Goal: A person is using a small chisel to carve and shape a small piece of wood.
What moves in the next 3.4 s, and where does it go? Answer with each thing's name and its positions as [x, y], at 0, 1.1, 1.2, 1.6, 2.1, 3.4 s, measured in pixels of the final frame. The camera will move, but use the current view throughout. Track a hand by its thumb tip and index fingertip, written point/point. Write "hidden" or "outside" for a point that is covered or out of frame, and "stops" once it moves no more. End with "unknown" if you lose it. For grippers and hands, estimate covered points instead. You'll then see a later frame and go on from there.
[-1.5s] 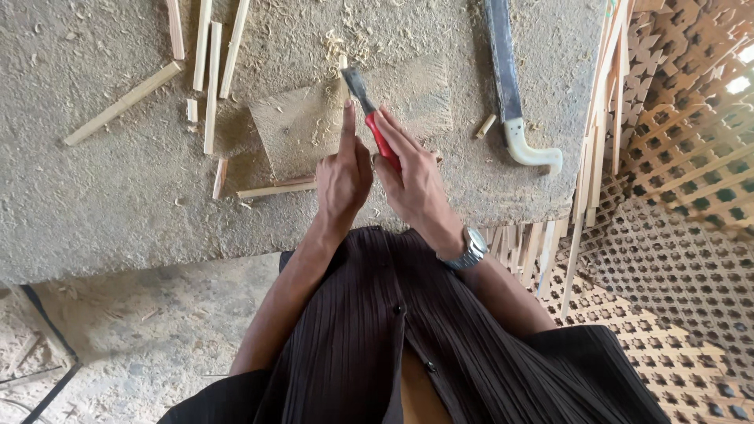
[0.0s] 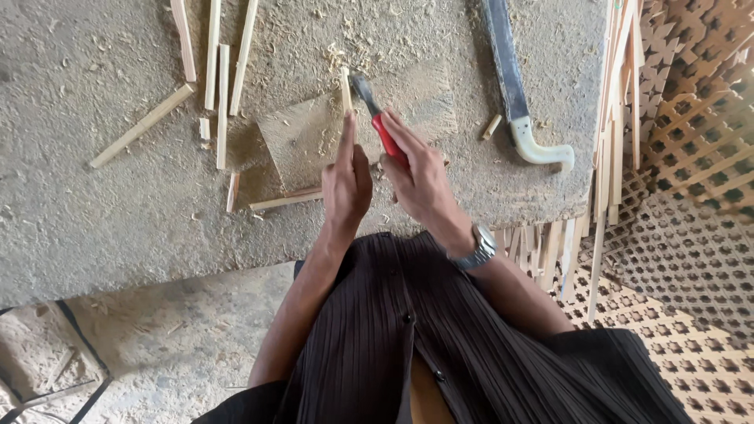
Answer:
red-handled chisel: [377, 118] [368, 118] [369, 109] [366, 116] [362, 104] [437, 167]
small carved wooden stick: [346, 101] [349, 103] [349, 100] [348, 106] [342, 95] [377, 118]
left hand: [353, 150]/[347, 119] [358, 151]/[351, 115] [357, 150]/[351, 114] [356, 150]/[351, 119] [356, 137]/[349, 106] [378, 165]/[367, 128]
right hand: [383, 157]/[378, 121] [379, 158]/[372, 119] [379, 151]/[371, 113] [379, 152]/[369, 118] [374, 142]/[364, 109] [439, 204]/[452, 154]

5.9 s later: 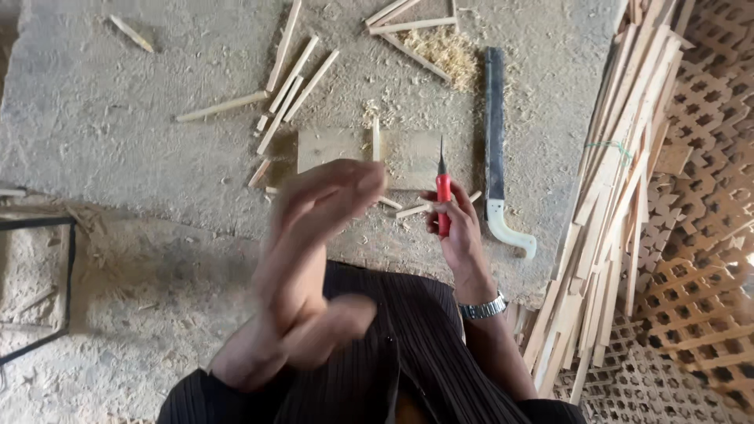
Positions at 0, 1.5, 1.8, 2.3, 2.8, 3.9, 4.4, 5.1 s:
red-handled chisel: [443, 184] [419, 163] [408, 153] [399, 137] [398, 147] [391, 136] [390, 132] [391, 129]
small carved wooden stick: [376, 144] [373, 134] [375, 127] [374, 125] [372, 125] [379, 118] stops
left hand: [340, 304]/[375, 197] [381, 150]/[377, 128] [387, 138]/[375, 115] [386, 140]/[374, 130] [379, 138]/[370, 131] [382, 137]/[375, 130] [380, 136]/[374, 128] [379, 136]/[373, 134]
right hand: [435, 204]/[437, 179] [418, 196]/[425, 164] [406, 181]/[412, 146] [400, 163]/[403, 135] [401, 174]/[406, 145] [393, 158]/[391, 134] [390, 153]/[390, 130] [390, 151]/[391, 129]

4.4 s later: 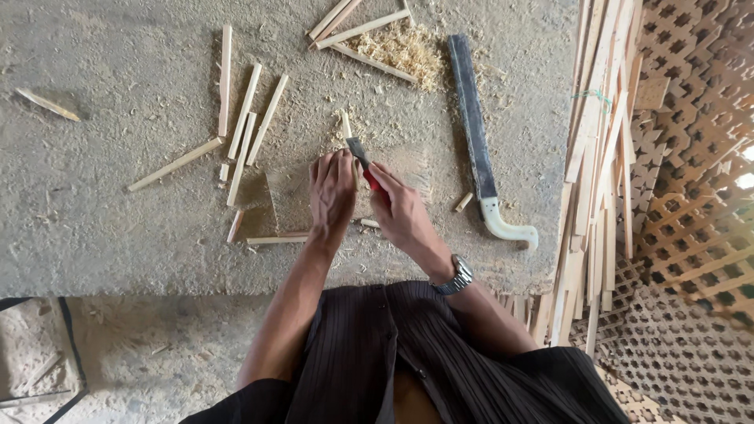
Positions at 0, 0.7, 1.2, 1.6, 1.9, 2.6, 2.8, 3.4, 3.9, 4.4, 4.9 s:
right hand: [372, 196]/[366, 168] [372, 193]/[367, 166] [372, 192]/[366, 165] [374, 194]/[366, 170] [374, 194]/[367, 171] [372, 186]/[367, 164] [371, 180]/[363, 160] [374, 186]/[365, 166] stops

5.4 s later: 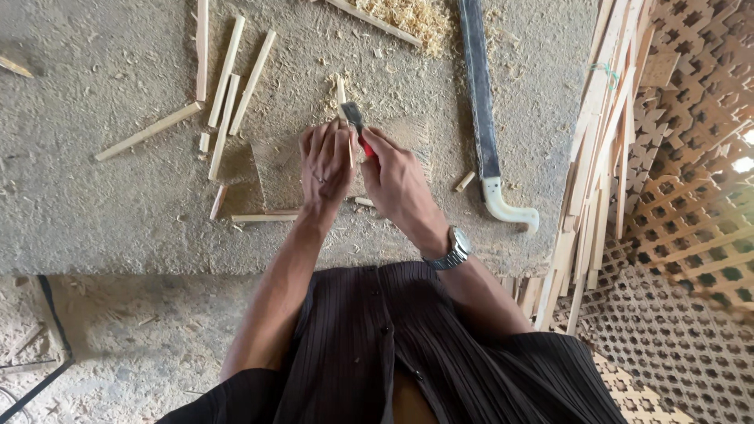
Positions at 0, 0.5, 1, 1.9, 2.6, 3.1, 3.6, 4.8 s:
red-handled chisel: [363, 138] [363, 140] [367, 150] [364, 150] [364, 138] [369, 155] [368, 150] [362, 143]
right hand: [369, 162]/[359, 136] [370, 167]/[362, 140] [377, 171]/[367, 148] [372, 176]/[363, 149] [373, 168]/[365, 140] [377, 180]/[369, 154] [374, 173]/[367, 148] [368, 166]/[359, 145]

